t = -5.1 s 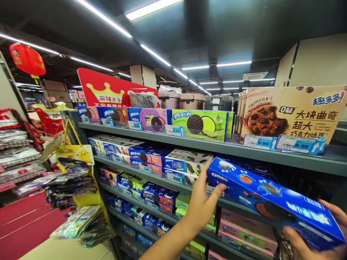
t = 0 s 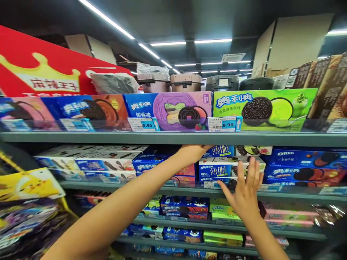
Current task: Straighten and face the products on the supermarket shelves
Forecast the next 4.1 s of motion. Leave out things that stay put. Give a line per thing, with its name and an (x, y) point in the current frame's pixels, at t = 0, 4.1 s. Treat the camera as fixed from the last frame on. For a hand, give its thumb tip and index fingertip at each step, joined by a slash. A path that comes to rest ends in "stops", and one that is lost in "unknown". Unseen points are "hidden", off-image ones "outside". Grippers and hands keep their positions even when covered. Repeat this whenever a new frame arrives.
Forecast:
blue and white Oreo Thins box with green cookies: (236, 151) (229, 156)
left hand: (213, 144)/(216, 142) (146, 146)/(150, 142)
right hand: (220, 179)/(239, 162) (172, 173)/(173, 159)

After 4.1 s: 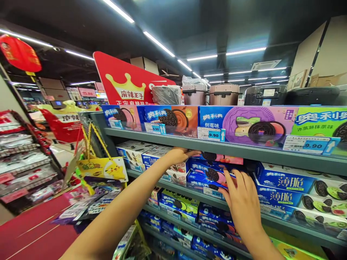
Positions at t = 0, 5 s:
blue and pink Oreo box: (216, 157) (235, 169)
left hand: (199, 153)/(199, 150) (174, 153)/(179, 146)
right hand: (223, 186)/(226, 171) (211, 196)/(240, 191)

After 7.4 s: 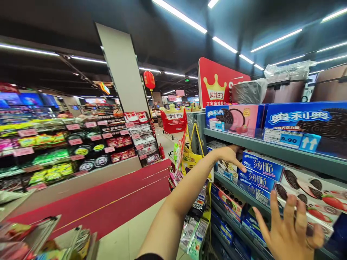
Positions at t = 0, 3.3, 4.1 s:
left hand: (247, 174)/(258, 151) (229, 145)/(231, 143) (226, 145)/(228, 142)
right hand: (259, 211)/(273, 195) (228, 164)/(227, 156) (240, 167)/(257, 154)

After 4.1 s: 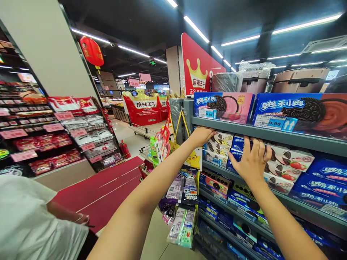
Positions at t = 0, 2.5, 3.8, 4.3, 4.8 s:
blue and white strawberry Oreo Thins box: (271, 152) (286, 160) stops
left hand: (216, 133)/(216, 130) outside unknown
right hand: (232, 151)/(247, 137) outside outside outside outside

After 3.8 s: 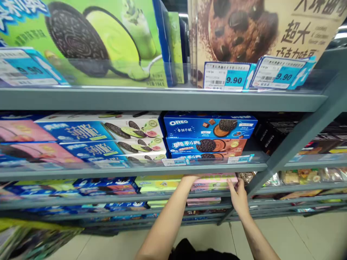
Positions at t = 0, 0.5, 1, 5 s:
pink wafer box: (215, 179) (217, 179) (225, 180) (216, 177)
right hand: (229, 182)/(233, 180) (229, 181)/(232, 177) (228, 181)/(237, 169) (163, 191)/(158, 180)

